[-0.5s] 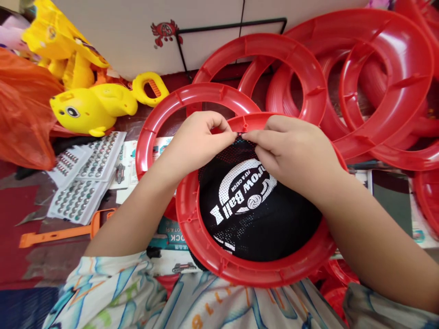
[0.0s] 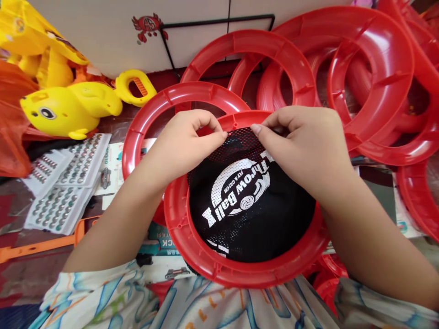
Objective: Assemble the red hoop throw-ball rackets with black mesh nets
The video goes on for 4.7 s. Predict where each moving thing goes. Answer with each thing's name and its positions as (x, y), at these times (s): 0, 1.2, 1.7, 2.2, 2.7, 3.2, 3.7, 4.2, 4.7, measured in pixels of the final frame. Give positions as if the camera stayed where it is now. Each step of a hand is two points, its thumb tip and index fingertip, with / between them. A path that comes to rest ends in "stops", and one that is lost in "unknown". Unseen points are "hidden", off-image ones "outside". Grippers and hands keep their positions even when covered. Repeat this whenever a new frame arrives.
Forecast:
red plastic hoop: (246, 274) (244, 277) (241, 277) (244, 276) (243, 277) (241, 280) stops
left hand: (225, 134)/(222, 141) (224, 139)/(241, 125) (246, 130)/(252, 127) (254, 124)/(249, 130) (250, 126)/(245, 131) (247, 130)/(242, 136) (265, 132)/(265, 137) (264, 129)/(263, 136) (266, 134)/(262, 141)
right hand: (259, 126)/(259, 137) (260, 133)/(260, 135) (273, 134)/(269, 140) (280, 131)/(259, 132) (276, 134)/(260, 136) (273, 143)/(259, 144) (281, 143)/(274, 121) (292, 136)/(286, 118) (290, 139)/(282, 125)

